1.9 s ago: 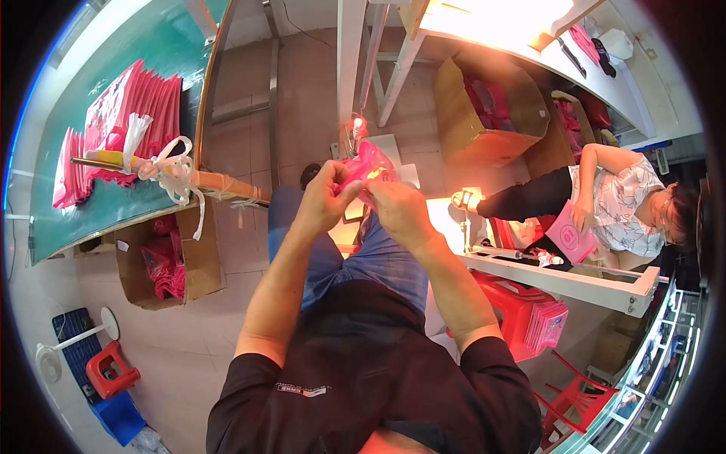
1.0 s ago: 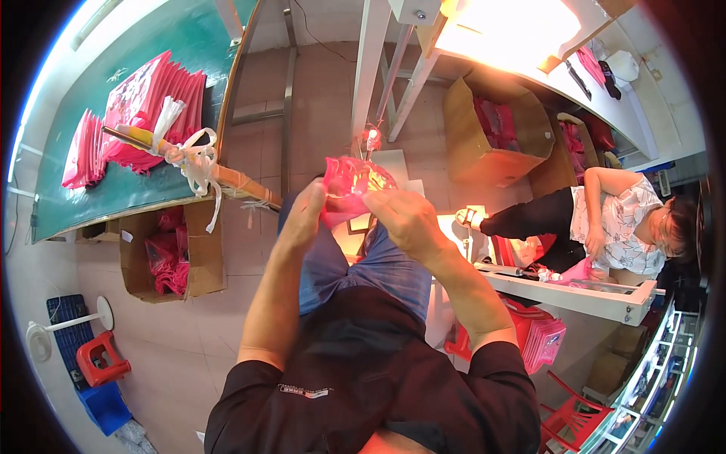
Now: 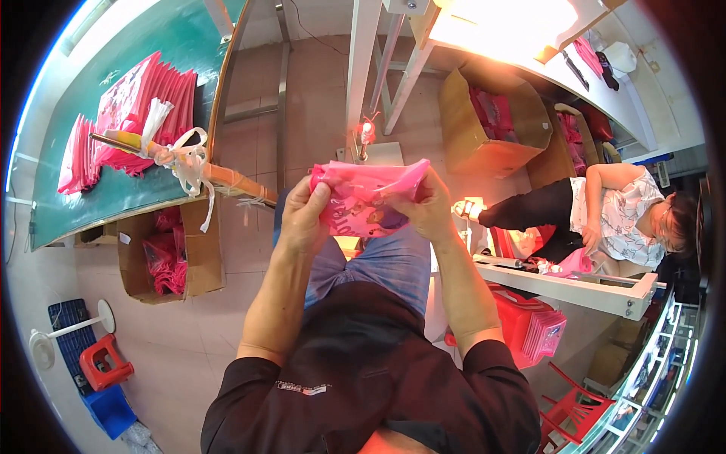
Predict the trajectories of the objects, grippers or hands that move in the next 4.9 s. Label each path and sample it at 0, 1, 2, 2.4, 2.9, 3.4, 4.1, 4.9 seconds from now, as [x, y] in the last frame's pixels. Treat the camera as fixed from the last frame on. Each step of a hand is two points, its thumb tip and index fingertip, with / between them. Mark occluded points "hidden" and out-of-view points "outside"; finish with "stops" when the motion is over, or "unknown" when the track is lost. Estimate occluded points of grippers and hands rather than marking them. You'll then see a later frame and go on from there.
pink printed plastic pouch: [365, 197] [360, 197] [363, 207] [362, 208] [359, 215] [354, 207] [366, 212] [360, 207]
left hand: [323, 186]/[334, 174] [322, 178]/[331, 173] [344, 193]/[342, 187] [351, 198]/[347, 193] [340, 195]/[349, 199] [295, 172]/[311, 176] [311, 178]/[310, 174] [317, 175]/[323, 175]
right hand: [390, 201]/[399, 181] [400, 179]/[402, 170] [391, 198]/[397, 194] [386, 209]/[388, 198] [384, 217]/[384, 204] [398, 195]/[399, 183] [379, 210]/[385, 202] [389, 203]/[391, 197]

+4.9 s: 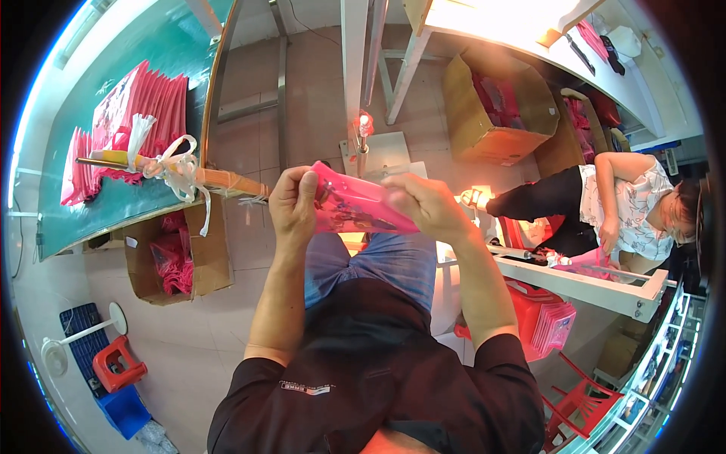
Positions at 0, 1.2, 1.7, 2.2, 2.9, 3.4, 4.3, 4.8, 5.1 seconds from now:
pink printed plastic pouch: [357, 205] [356, 217] [366, 215] [372, 221] [375, 217] [378, 215] [391, 207] [382, 202] [385, 194]
left hand: [311, 174]/[318, 173] [292, 163]/[301, 160] [331, 187]/[331, 181] [330, 190]/[332, 190] [307, 180]/[321, 180] [312, 172]/[326, 182] [345, 180]/[350, 181] [356, 197]/[345, 190] [350, 193]/[342, 188]
right hand: [387, 201]/[390, 194] [400, 199]/[414, 180] [412, 189]/[414, 178] [415, 191]/[415, 194] [422, 185]/[414, 189] [449, 174]/[430, 180] [466, 165]/[447, 164] [404, 179]/[412, 168] [417, 170]/[425, 170]

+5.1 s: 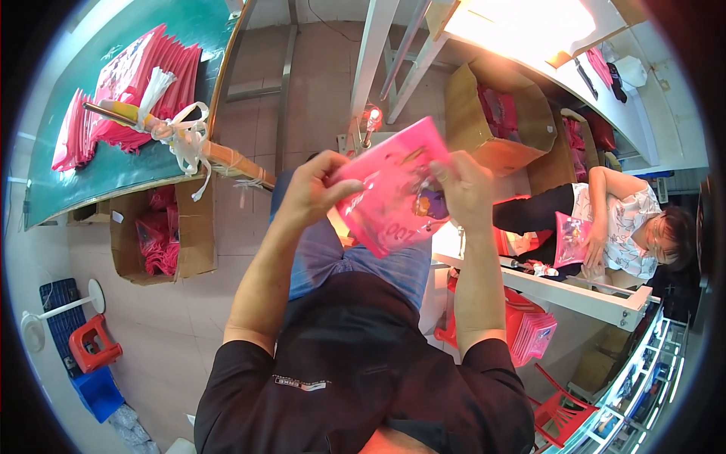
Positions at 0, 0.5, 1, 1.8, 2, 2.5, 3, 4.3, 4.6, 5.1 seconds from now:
pink printed plastic pouch: [392, 187] [397, 174] [383, 202] [387, 182] [381, 192] [375, 197] [393, 177] [388, 203] [391, 200] [397, 210]
left hand: [358, 183]/[349, 177] [341, 157]/[344, 152] [374, 181]/[371, 175] [332, 168]/[331, 152] [333, 171]/[336, 160] [318, 169]/[323, 159] [396, 205]/[395, 164] [390, 200]/[387, 192] [393, 199]/[391, 191] [399, 203]/[398, 197]
right hand: [427, 167]/[433, 169] [446, 162]/[444, 165] [398, 178]/[413, 160] [449, 172]/[441, 162] [445, 169]/[440, 158] [431, 179]/[440, 154] [390, 183]/[401, 162] [410, 185]/[411, 189] [408, 184]/[411, 188] [410, 190]/[418, 195]

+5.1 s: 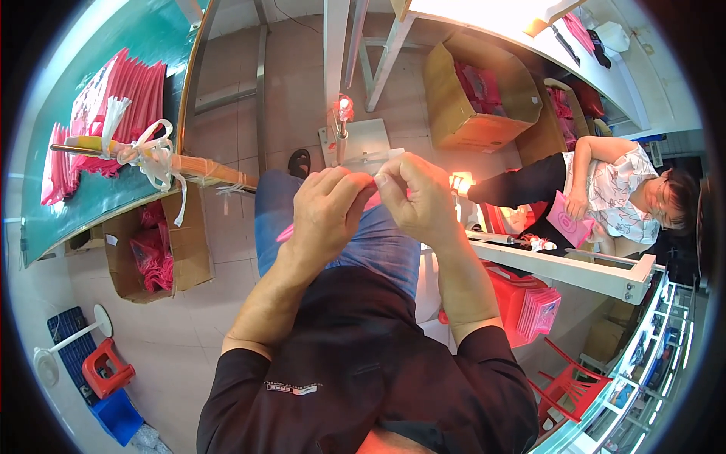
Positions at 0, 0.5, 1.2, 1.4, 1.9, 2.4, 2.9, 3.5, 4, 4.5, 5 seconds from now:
pink printed plastic pouch: [370, 200] [365, 191] [364, 200] [378, 202] [371, 174] [374, 177] [370, 178] [356, 178] [363, 164] [346, 160] [330, 41]
left hand: [372, 191]/[369, 186] [356, 184]/[350, 176] [350, 184]/[344, 175] [341, 193]/[334, 186] [325, 169]/[327, 163] [338, 182]/[333, 177] [295, 164]/[302, 161] [280, 149]/[294, 148] [314, 167]/[313, 165] [303, 176]/[294, 167] [207, 148]/[156, 116]
right hand: [381, 177]/[390, 181] [392, 170]/[396, 178] [375, 185]/[386, 172] [400, 167]/[411, 163] [428, 138]/[430, 145] [405, 137]/[433, 115] [427, 129]/[429, 136] [421, 142]/[417, 146] [432, 138]/[423, 144] [400, 147]/[396, 141] [412, 78]/[410, 47]

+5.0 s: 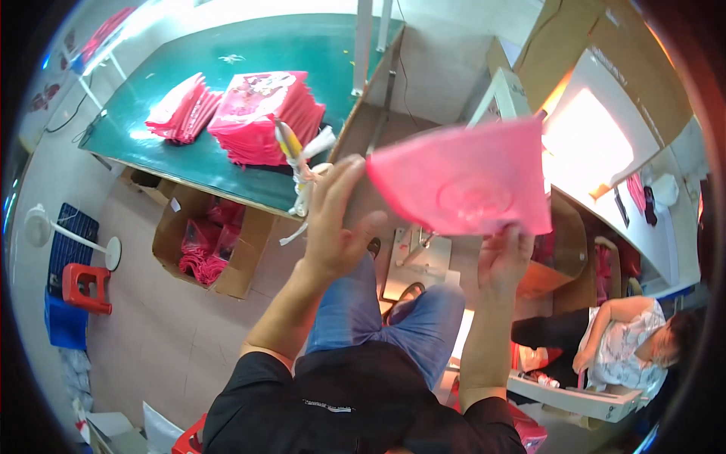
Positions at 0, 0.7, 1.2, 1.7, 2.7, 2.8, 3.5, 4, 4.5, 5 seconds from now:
pink printed plastic pouch: [471, 179] [331, 159] [331, 160] [314, 168] [313, 175] [313, 178] [314, 180] [327, 160] [291, 156] [308, 173]
left hand: [381, 213]/[359, 168] [268, 150]/[253, 122] [292, 129]/[293, 110] [288, 124]/[290, 106] [296, 128]/[299, 115] [297, 128]/[300, 115] [297, 125]/[300, 114] [284, 121]/[288, 109] [283, 233]/[272, 226] [279, 135]/[270, 118]
right hand: [510, 226]/[516, 205] [396, 173]/[390, 159] [392, 157]/[396, 139] [368, 172]/[374, 161] [363, 181]/[372, 176] [361, 183]/[371, 179] [364, 185]/[373, 182] [390, 150]/[398, 147] [311, 218]/[325, 175] [355, 191]/[356, 182]

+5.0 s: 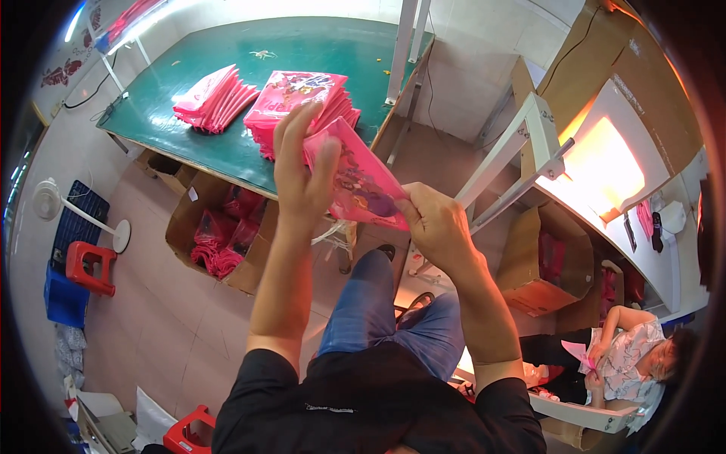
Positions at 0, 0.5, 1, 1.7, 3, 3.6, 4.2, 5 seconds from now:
left hand: [338, 138]/[331, 120] [351, 132]/[357, 127] [347, 132]/[353, 126] [322, 118]/[332, 114] [346, 129]/[357, 122] stops
right hand: [401, 200]/[401, 193] [398, 204]/[401, 200] [409, 198]/[411, 194] [432, 194]/[434, 188] [391, 201]/[397, 192] [391, 201]/[394, 191] [394, 200]/[396, 190] [407, 209]/[411, 206]

